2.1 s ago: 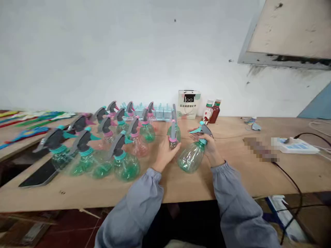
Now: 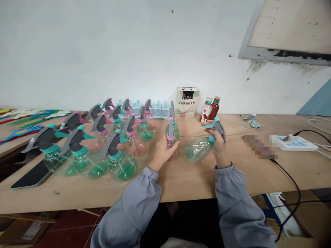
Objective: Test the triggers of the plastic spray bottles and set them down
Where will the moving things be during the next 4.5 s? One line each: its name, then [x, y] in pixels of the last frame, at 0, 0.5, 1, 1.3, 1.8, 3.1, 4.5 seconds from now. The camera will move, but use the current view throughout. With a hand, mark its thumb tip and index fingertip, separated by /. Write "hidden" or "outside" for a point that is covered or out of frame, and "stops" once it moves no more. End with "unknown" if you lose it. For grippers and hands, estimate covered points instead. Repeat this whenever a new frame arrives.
green spray bottle with teal collar: [203, 145] [240, 144] [237, 140] [231, 126] [225, 122] stops
pink spray bottle: [171, 138] [173, 139] [172, 140] [172, 139] [172, 139] [195, 153] [190, 154]
green spray bottle with teal collar: [175, 128] [175, 128] [175, 128] [175, 128] [175, 128] [172, 130] [169, 138]
left hand: [177, 142]/[173, 139] [177, 142]/[173, 139] [177, 142]/[173, 138] [176, 142]/[173, 139] [177, 143]/[173, 139] [177, 138]/[167, 128] [174, 144]/[166, 133]
right hand: [210, 130]/[208, 127] [231, 128]/[232, 128] [223, 144]/[238, 136] [222, 130]/[230, 126] [226, 126]/[235, 124] [196, 135]/[192, 131] [198, 134]/[196, 131]

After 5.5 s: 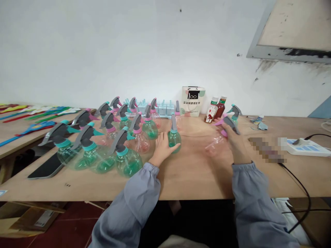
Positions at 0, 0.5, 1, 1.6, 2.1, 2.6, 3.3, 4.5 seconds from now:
pink spray bottle: [218, 143] hidden hidden [243, 133] stops
green spray bottle with teal collar: [174, 136] [174, 137] [174, 136] [174, 137] [188, 146] [203, 148] [193, 156] [192, 153]
pink spray bottle: [178, 114] [178, 114] [178, 114] [178, 114] [178, 114] [176, 117] [174, 138] [174, 139]
left hand: [178, 144]/[170, 132] [178, 144]/[169, 132] [178, 144]/[169, 132] [179, 145]/[171, 132] [190, 154]/[186, 138] [181, 119]/[171, 116] [177, 139]/[170, 133] [178, 140]/[171, 134]

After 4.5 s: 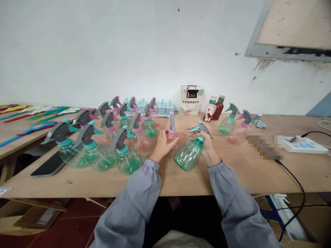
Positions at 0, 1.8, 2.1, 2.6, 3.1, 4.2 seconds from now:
green spray bottle with teal collar: [190, 151] [255, 144] stops
pink spray bottle: [172, 136] [174, 134] [174, 133] [175, 134] [188, 139] [191, 146]
green spray bottle with teal collar: [128, 156] [128, 156] [128, 156] [128, 156] [128, 156] [162, 137]
left hand: [177, 138]/[170, 133] [179, 140]/[172, 132] [178, 140]/[172, 132] [179, 140]/[174, 132] [188, 151]/[186, 135] [166, 130]/[161, 126]
right hand: [197, 135]/[196, 129] [258, 127]/[262, 126] [258, 126]/[260, 126] [273, 133]/[292, 133] [181, 129]/[186, 118] [198, 131]/[197, 128]

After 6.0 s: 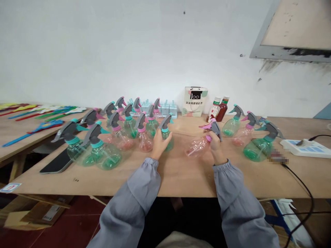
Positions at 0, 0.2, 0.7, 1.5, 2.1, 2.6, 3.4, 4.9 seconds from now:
pink spray bottle: [200, 143] [209, 141] [206, 130] [218, 122] [216, 120] stops
green spray bottle with teal collar: [167, 137] [166, 137] [166, 136] [166, 137] [179, 140] [190, 143] [187, 149] [212, 137]
pink spray bottle: [144, 138] [144, 138] [144, 138] [144, 138] [144, 138] [143, 134] [168, 135] [170, 135]
left hand: [170, 133]/[166, 126] [170, 132]/[166, 126] [170, 133]/[166, 127] [171, 133]/[166, 127] [181, 140]/[179, 132] [149, 126]/[127, 120] [175, 140]/[167, 127] [175, 141]/[168, 128]
right hand: [205, 130]/[207, 129] [210, 127]/[211, 128] [199, 132]/[210, 126] [211, 123]/[225, 125] [183, 134]/[190, 121] [195, 127]/[195, 124] [195, 133]/[194, 129] [215, 122]/[223, 121]

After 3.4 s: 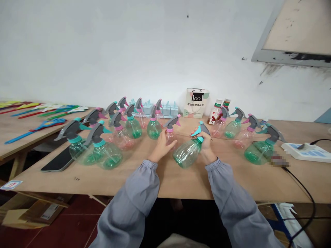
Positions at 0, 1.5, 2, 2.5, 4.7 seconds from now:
green spray bottle with teal collar: [189, 150] [214, 139] [222, 137] [229, 135] [231, 134]
pink spray bottle: [170, 136] [172, 136] [171, 136] [172, 136] [190, 148]
green spray bottle with pink collar: [154, 126] [154, 126] [154, 126] [154, 126] [161, 130]
left hand: [177, 141]/[169, 128] [177, 142]/[170, 129] [177, 142]/[170, 129] [177, 142]/[170, 129] [164, 132]/[156, 129]
right hand: [197, 135]/[196, 130] [217, 124]/[225, 123] unknown

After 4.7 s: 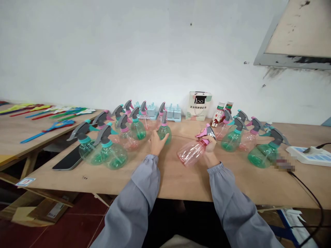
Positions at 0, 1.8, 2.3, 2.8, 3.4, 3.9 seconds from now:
pink spray bottle: [193, 149] [232, 152] [245, 148] stops
green spray bottle with pink collar: [164, 132] [164, 131] [164, 131] [180, 141] [193, 150] [193, 150]
pink spray bottle: [161, 113] [161, 113] [161, 113] [161, 113] [162, 119] [172, 123]
left hand: [167, 134]/[159, 131] [168, 134]/[160, 130] [168, 134]/[160, 131] [184, 146]/[174, 139] [163, 123]/[158, 120] [173, 129]/[165, 121]
right hand: [202, 136]/[200, 131] [242, 132]/[242, 133] [250, 132]/[253, 130] [213, 133]/[217, 129] [189, 137]/[188, 127] [188, 133]/[188, 126]

